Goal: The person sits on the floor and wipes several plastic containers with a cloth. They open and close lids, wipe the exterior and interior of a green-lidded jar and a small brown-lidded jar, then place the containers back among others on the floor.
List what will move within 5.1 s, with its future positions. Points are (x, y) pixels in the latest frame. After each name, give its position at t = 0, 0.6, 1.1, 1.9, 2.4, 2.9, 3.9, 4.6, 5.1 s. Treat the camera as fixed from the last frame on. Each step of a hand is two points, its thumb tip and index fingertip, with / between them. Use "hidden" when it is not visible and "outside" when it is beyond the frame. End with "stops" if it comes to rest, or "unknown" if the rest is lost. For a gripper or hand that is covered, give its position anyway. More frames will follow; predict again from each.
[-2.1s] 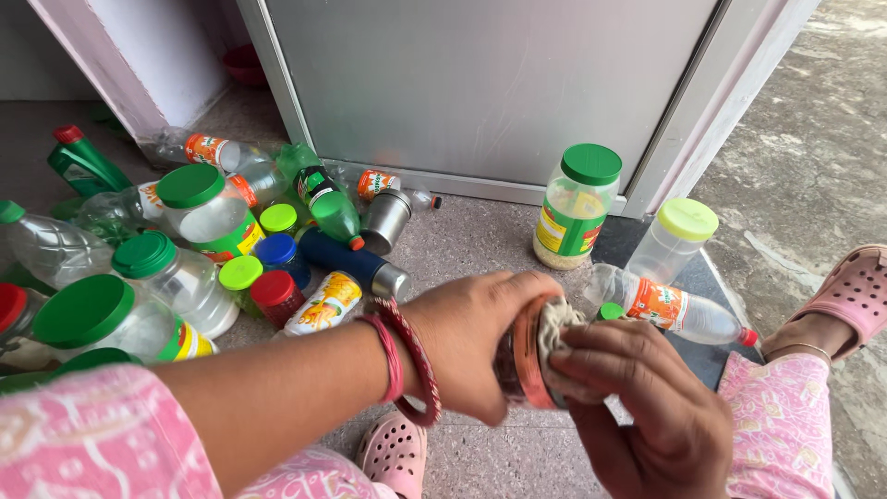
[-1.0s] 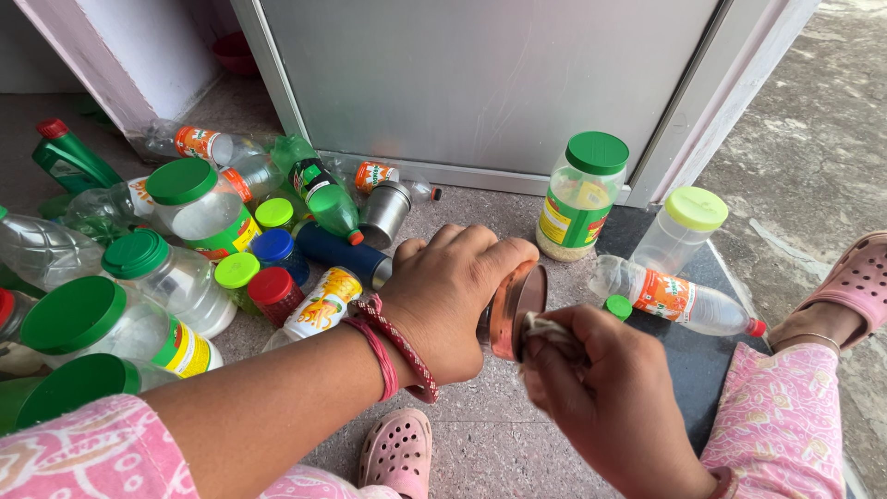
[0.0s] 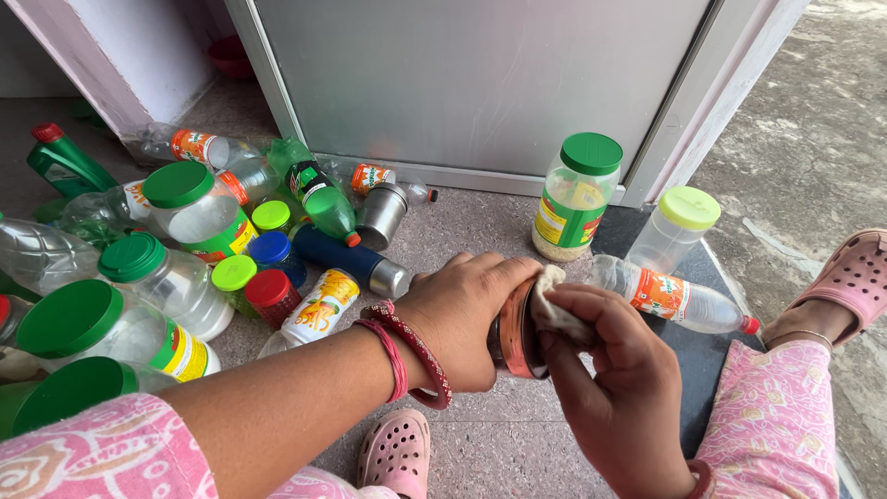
small clear textured jar of brown beans: (496, 335) (483, 317) (493, 338) (477, 336) (483, 337) (482, 328) (497, 304) (521, 295) (532, 335)
copper-brown jar lid: (527, 328) (517, 308) (522, 332) (508, 325) (515, 327) (517, 317) (514, 253) (528, 239) (554, 276)
beige wiping cloth: (557, 305) (584, 303) (540, 307) (529, 395) (539, 359) (538, 354) (628, 295) (585, 269) (590, 244)
left hand: (503, 367)/(536, 272) (479, 350)/(523, 261) (490, 366)/(527, 283) (478, 358)/(522, 281) (486, 360)/(525, 281) (491, 355)/(526, 272) (526, 341)/(494, 214) (547, 333)/(511, 209) (533, 369)/(565, 241)
right hand: (550, 341)/(555, 299) (601, 335)/(596, 305) (553, 336)/(536, 299) (523, 376)/(519, 353) (539, 372)/(536, 348) (540, 376)/(536, 353) (661, 297)/(668, 268) (510, 338)/(612, 247) (560, 369)/(554, 245)

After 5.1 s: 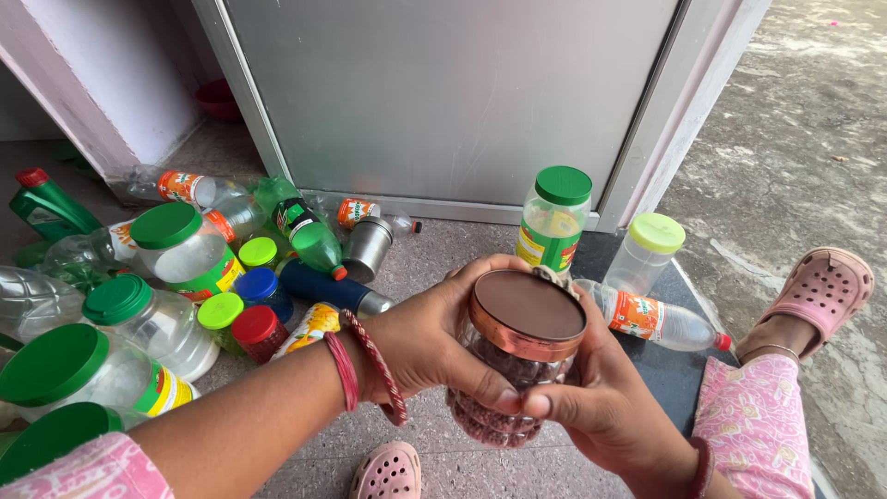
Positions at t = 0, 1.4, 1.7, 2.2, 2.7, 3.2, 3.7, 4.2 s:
small clear textured jar of brown beans: (509, 367) (497, 349) (482, 346) (464, 331) (458, 320) (470, 333) (465, 316) (472, 329)
copper-brown jar lid: (527, 310) (504, 274) (489, 272) (461, 257) (457, 252) (468, 256) (467, 248) (478, 257)
beige wiping cloth: (559, 280) hidden (566, 299) (507, 302) (492, 377) (509, 297) (515, 367) (516, 294)
left hand: (509, 400)/(537, 276) (505, 299)/(486, 250) (503, 278)/(488, 263) (493, 265)/(476, 258) (482, 252)/(461, 253) (496, 252)/(470, 252) (492, 253)/(449, 227) (488, 256)/(500, 265)
right hand: (534, 399)/(528, 280) (540, 351)/(505, 307) (572, 307)/(559, 289) (510, 327)/(508, 289) (501, 405)/(493, 372) (510, 334)/(511, 299) (516, 388)/(514, 364) (518, 337)/(521, 292)

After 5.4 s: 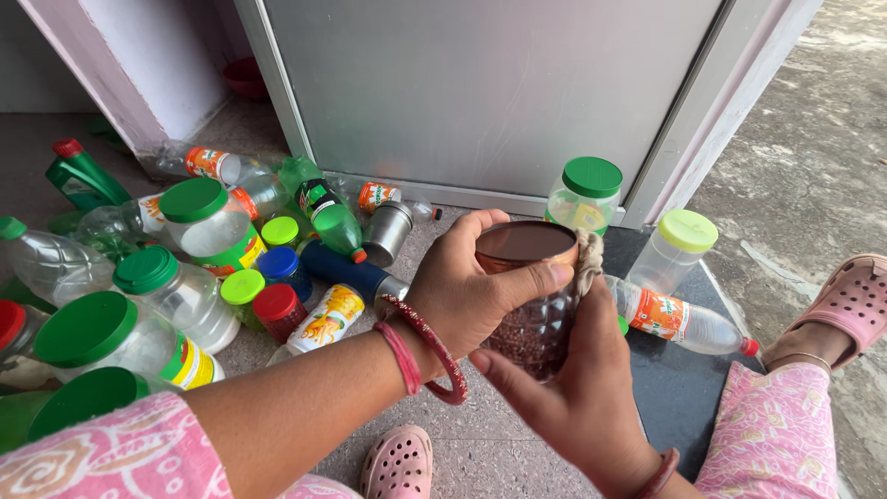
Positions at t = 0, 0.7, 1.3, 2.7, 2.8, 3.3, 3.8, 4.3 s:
small clear textured jar of brown beans: (527, 316) (529, 332) (525, 358) (544, 334) (534, 333) (506, 346) (507, 352) (501, 344)
copper-brown jar lid: (527, 244) (522, 251) (533, 275) (567, 278) (558, 286) (552, 340) (543, 348) (534, 340)
beige wiping cloth: (589, 262) (575, 259) (581, 376) (555, 438) (554, 427) (615, 284) (558, 332) (573, 356)
left hand: (560, 269)/(511, 218) (584, 267)/(538, 257) (577, 306)/(555, 260) (558, 383)/(542, 238) (547, 390)/(543, 256) (505, 404)/(554, 291) (499, 404)/(543, 303) (480, 396)/(522, 292)
right hand: (480, 356)/(562, 274) (501, 372)/(580, 262) (519, 396)/(524, 313) (576, 335)/(517, 372) (572, 342)/(528, 380) (618, 310)/(603, 292) (575, 363)/(559, 331) (577, 330)/(583, 325)

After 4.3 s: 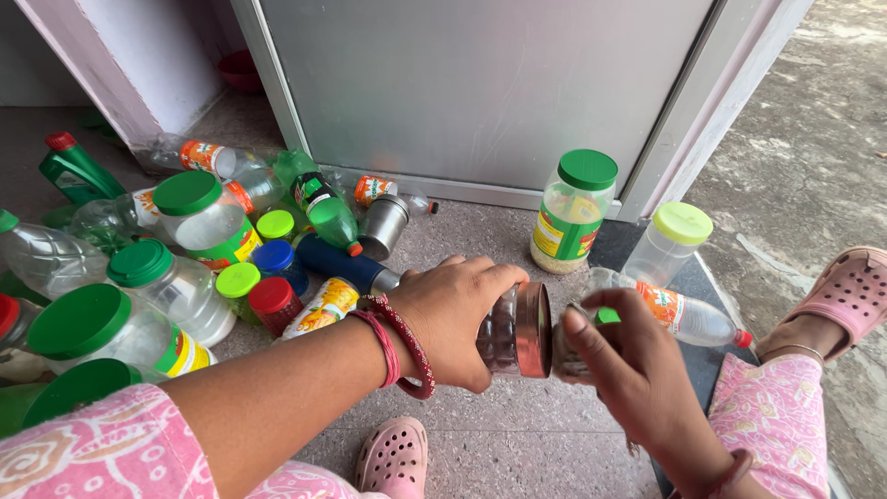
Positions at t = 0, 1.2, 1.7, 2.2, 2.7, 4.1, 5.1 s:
small clear textured jar of brown beans: (499, 334) (477, 322) (502, 276) (479, 283) (466, 327) (465, 317) (453, 322)
copper-brown jar lid: (532, 330) (523, 339) (581, 297) (542, 353) (530, 389) stops
beige wiping cloth: (571, 347) (572, 322) (613, 319) (559, 343) (566, 380) (468, 344) (461, 352)
left hand: (477, 385)/(520, 282) (467, 390)/(494, 298) (511, 335)/(504, 232) (490, 336)/(474, 239) (475, 374)/(464, 297) (469, 362)/(452, 282) (455, 375)/(446, 282)
right hand: (576, 320)/(582, 315) (522, 396)/(541, 281) (583, 330)/(597, 284) (538, 389)/(570, 351) (566, 380)/(574, 366) (476, 352)/(478, 343) (469, 361)/(471, 355)

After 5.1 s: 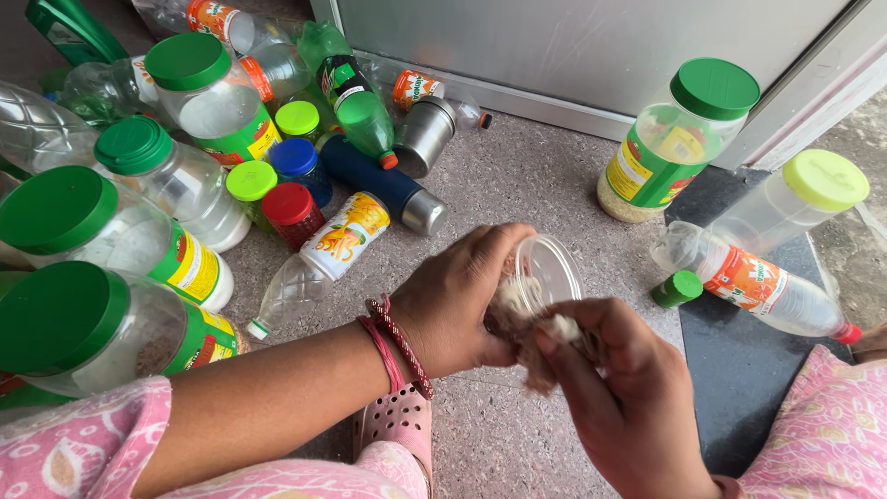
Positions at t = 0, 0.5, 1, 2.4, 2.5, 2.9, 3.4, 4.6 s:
small clear textured jar of brown beans: (529, 284) (535, 309) (522, 309) (511, 299) (514, 303) (522, 310) (524, 306) (508, 316)
beige wiping cloth: (538, 327) (583, 352) (549, 342) (576, 317) (606, 300) (612, 317) (602, 327) (569, 314)
left hand: (523, 354)/(529, 228) (521, 402)/(550, 214) (519, 370)/(528, 248) (519, 363)/(523, 246) (515, 369)/(520, 248) (528, 384)/(521, 252) (526, 375)/(518, 251) (501, 377)/(510, 260)
right hand: (549, 343)/(551, 333) (620, 376)/(592, 355) (562, 378)/(554, 342) (610, 298)/(592, 284) (651, 272)/(628, 257) (635, 289)/(625, 277) (621, 303)/(614, 296) (661, 335)/(577, 319)

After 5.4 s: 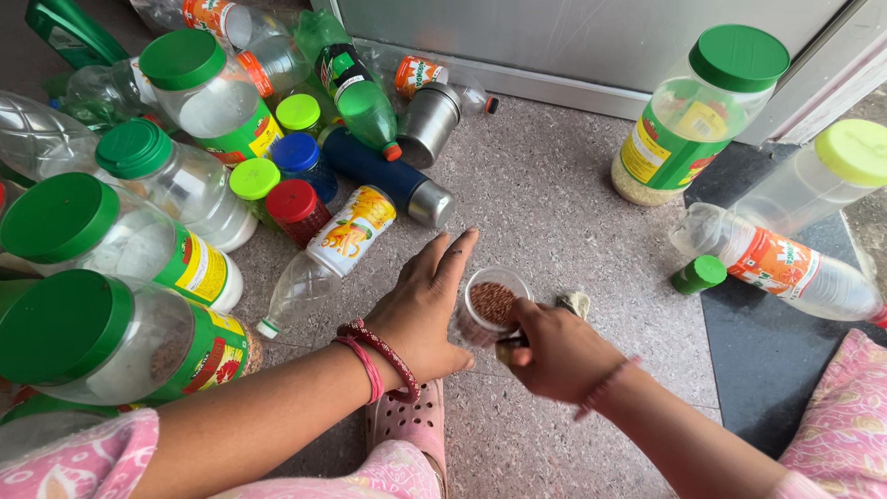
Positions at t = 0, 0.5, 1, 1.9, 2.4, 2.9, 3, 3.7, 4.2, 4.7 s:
small clear textured jar of brown beans: (492, 305) (494, 297) (502, 292) (521, 280) hidden hidden hidden hidden hidden hidden
copper-brown jar lid: (514, 341) (512, 330) (514, 328) (489, 302) (488, 301) (489, 337) (482, 341) (481, 332) (493, 348) (475, 328)
beige wiping cloth: (574, 304) (574, 304) (567, 312) (560, 322) (559, 284) (492, 317) (500, 295) (509, 329) (515, 313) (505, 333)
left hand: (469, 359)/(468, 228) (477, 368)/(468, 240) (497, 387)/(517, 264) (496, 357)/(488, 248) (501, 356)/(486, 252) (505, 380)/(515, 259) (504, 372)/(507, 229) (492, 382)/(502, 223) (501, 377)/(508, 231) (492, 379)/(503, 234)
right hand: (511, 351)/(516, 330) (506, 341)/(503, 305) (523, 300)/(501, 297) (562, 348)/(563, 305) (572, 308)/(584, 276) (505, 376)/(475, 336) (511, 366)/(478, 321) (509, 357)/(503, 336) (520, 336)/(525, 312) (514, 375)/(510, 343)

